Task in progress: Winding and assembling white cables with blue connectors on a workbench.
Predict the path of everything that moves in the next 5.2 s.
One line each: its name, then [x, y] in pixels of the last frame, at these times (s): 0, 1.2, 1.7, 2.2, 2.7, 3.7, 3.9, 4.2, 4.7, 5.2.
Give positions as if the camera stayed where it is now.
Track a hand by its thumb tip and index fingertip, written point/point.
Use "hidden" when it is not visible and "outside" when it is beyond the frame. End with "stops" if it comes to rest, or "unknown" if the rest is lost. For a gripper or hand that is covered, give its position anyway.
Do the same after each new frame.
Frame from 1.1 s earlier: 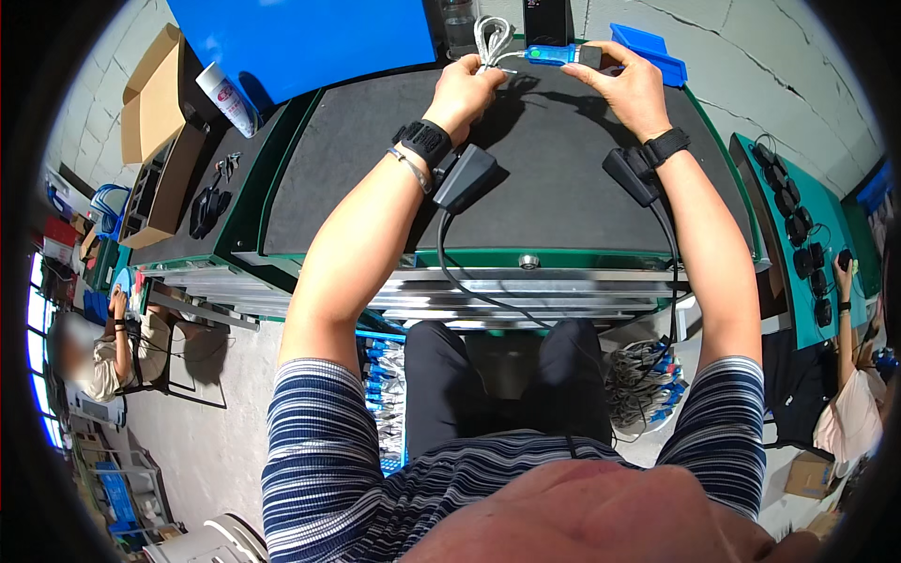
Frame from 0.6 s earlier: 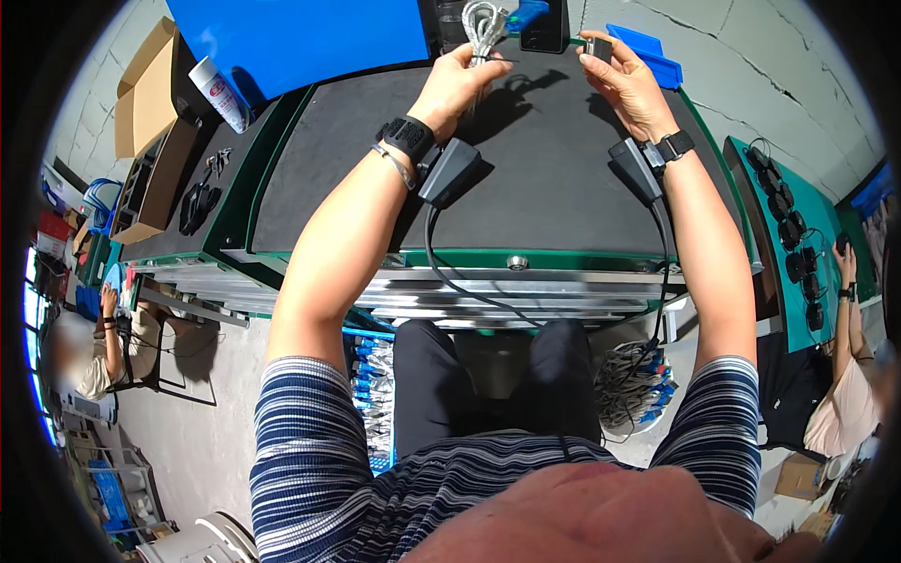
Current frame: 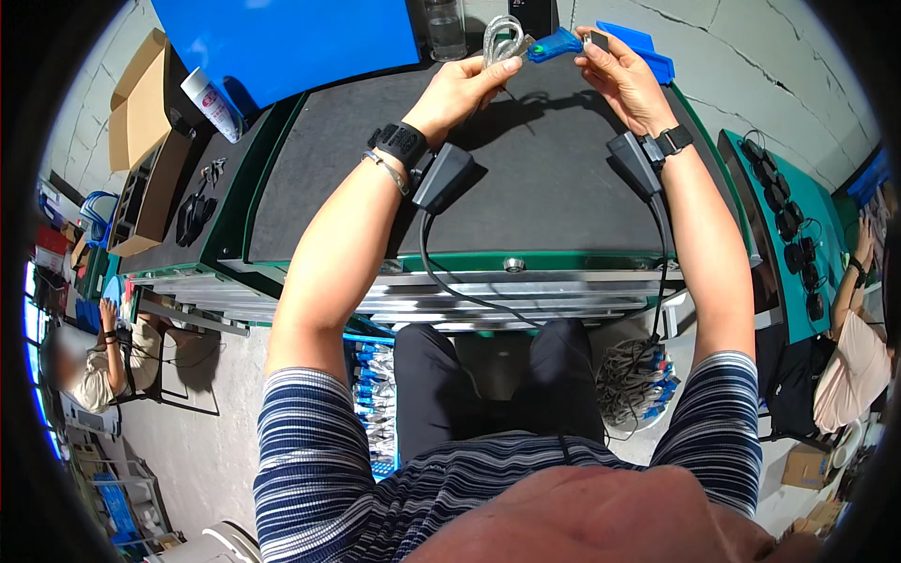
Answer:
coiled white cable with blue connector: [508, 46] [504, 53] [504, 55] [503, 58] [507, 59] [516, 64] [515, 63] [520, 62] [521, 60] [530, 73]
small black adapter plug: [597, 41] [587, 56] [586, 57] [582, 59] [587, 65] [595, 66] [595, 65] [596, 53] stops
left hand: [516, 64]/[504, 91] [507, 77]/[494, 66] [507, 79]/[495, 66] [508, 79]/[494, 69] [511, 85]/[497, 73] [520, 91]/[508, 81] [520, 89]/[507, 80] [522, 90]/[513, 81] [529, 91]/[509, 86] [511, 99]/[499, 86]
right hand: [593, 47]/[579, 34] [574, 71]/[567, 49] [573, 69]/[565, 48] [569, 72]/[563, 50] [599, 40]/[553, 49] [616, 35]/[563, 34] [619, 35]/[564, 34] [614, 33]/[562, 30] [617, 32]/[568, 29] [596, 46]/[586, 56]

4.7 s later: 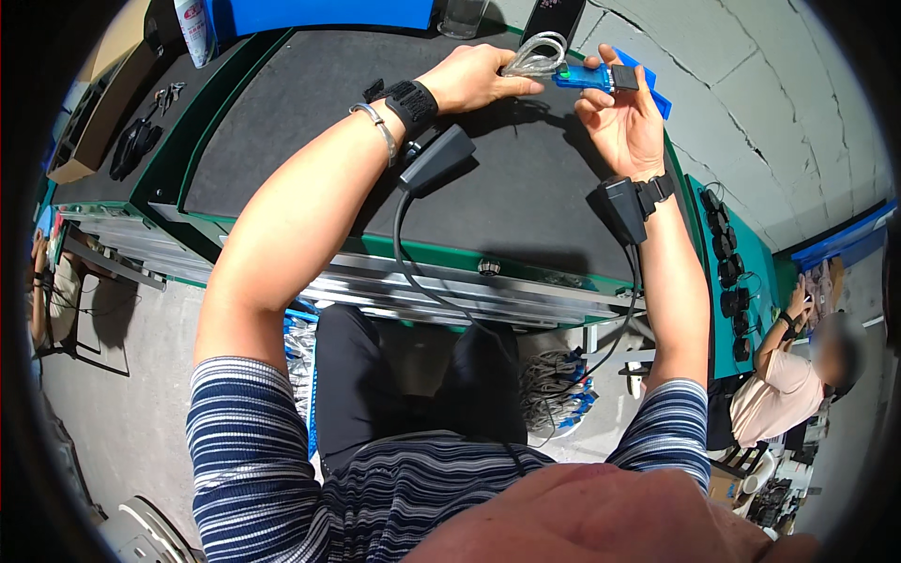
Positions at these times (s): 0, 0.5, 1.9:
coiled white cable with blue connector: [543, 61] [541, 76] [561, 87]
small black adapter plug: [624, 77] [619, 80] [635, 59]
left hand: [540, 93]/[515, 81] [514, 95]/[503, 78] [528, 114]/[529, 90]
right hand: [651, 69]/[605, 49] [617, 73]/[601, 77] [619, 68]/[588, 73]

